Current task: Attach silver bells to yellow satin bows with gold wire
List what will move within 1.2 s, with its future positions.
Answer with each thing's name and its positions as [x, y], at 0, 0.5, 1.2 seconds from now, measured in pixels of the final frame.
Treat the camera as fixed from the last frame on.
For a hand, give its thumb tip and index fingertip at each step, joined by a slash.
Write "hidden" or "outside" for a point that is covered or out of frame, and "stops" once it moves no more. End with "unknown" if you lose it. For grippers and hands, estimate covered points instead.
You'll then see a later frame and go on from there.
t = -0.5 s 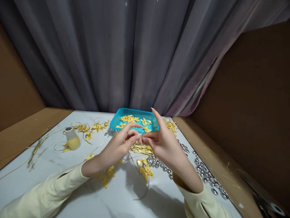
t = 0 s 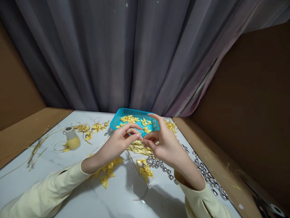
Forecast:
right hand: [147, 141]/[146, 115] [144, 136]/[149, 115] [142, 137]/[137, 131]

